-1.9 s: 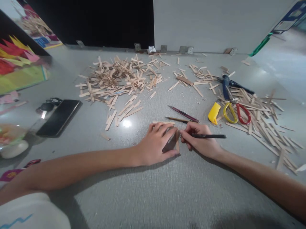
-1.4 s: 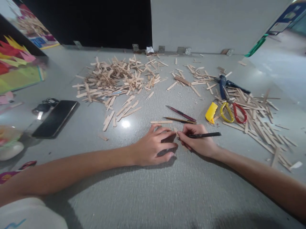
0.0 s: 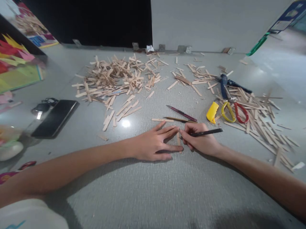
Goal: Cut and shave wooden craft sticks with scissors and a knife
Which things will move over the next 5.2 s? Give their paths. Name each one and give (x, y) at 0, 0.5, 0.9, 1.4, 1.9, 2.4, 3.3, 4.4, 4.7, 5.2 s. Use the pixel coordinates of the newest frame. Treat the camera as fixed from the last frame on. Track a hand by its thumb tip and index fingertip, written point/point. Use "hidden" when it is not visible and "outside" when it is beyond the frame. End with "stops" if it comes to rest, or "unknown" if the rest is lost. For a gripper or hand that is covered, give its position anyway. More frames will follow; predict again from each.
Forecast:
wooden craft stick: (179, 139) (179, 140) (179, 140) (179, 140) (179, 140) (178, 140) (179, 141) (178, 141) (178, 149) (175, 148)
left hand: (171, 158)/(182, 151) (171, 159)/(183, 152) (171, 159)/(183, 151) (171, 159)/(182, 151) (171, 159)/(182, 150) (171, 159)/(182, 150) (171, 159)/(182, 151) (172, 151)/(182, 146) (170, 139)/(170, 141) (169, 150)/(170, 149)

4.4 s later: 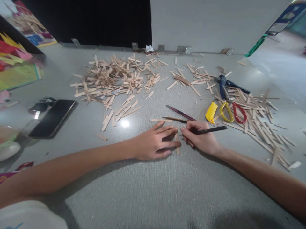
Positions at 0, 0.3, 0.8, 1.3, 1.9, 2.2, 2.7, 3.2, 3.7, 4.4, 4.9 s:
wooden craft stick: (177, 141) (177, 149) (175, 148) (179, 146) (178, 140) stops
left hand: (171, 151)/(181, 146) (169, 139)/(170, 141) (168, 150)/(169, 149) (170, 156)/(179, 152) (172, 155)/(180, 149) (174, 162)/(181, 152) stops
right hand: (175, 128)/(188, 138) (175, 128)/(189, 136) (175, 131)/(185, 136) (173, 135)/(188, 142) (174, 131)/(188, 139) stops

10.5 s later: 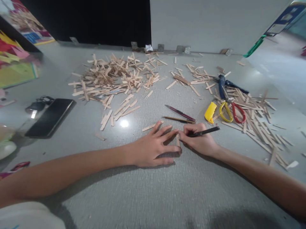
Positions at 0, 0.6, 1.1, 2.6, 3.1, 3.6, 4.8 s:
black pen: (200, 133) (201, 134) (200, 134) (191, 99) stops
yellow and black pencil: (175, 119) (175, 119) (175, 119) (180, 120) (204, 103) (200, 119) (200, 136)
left hand: (173, 161)/(179, 151) (173, 162)/(180, 152) (173, 162)/(179, 152) (173, 160)/(181, 147) (170, 150)/(179, 136) (167, 146)/(178, 141) (172, 153)/(182, 143)
right hand: (176, 131)/(190, 141) (177, 132)/(191, 141) (176, 132)/(190, 142) (186, 121)/(181, 121) (208, 103)/(207, 103) (189, 120)/(190, 125) (178, 127)/(186, 139)

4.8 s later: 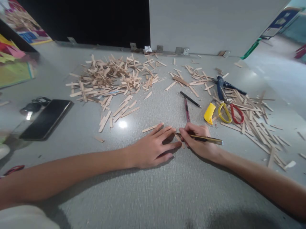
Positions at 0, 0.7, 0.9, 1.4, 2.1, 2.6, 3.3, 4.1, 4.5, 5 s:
yellow and black pencil: (199, 137) (198, 139) (197, 141) (197, 145) (198, 150) (199, 153) (203, 158) (201, 142) (200, 142) (198, 148)
right hand: (178, 128)/(186, 140) (177, 128)/(187, 140) (178, 128)/(188, 140) (180, 132)/(189, 144) (181, 136)/(187, 148) (182, 138)/(188, 150) (184, 140)/(187, 153) (182, 130)/(187, 142) (180, 130)/(188, 141) (181, 134)/(188, 146)

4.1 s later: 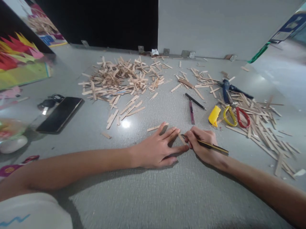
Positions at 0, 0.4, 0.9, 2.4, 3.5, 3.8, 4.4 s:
yellow and black pencil: (206, 144) (204, 143) (202, 149) (208, 150) (204, 146) stops
left hand: (177, 159)/(188, 148) (178, 160)/(188, 147) (175, 156)/(187, 147) (174, 157)/(186, 147) (171, 155)/(182, 149) (171, 155)/(183, 150) (173, 156)/(187, 148)

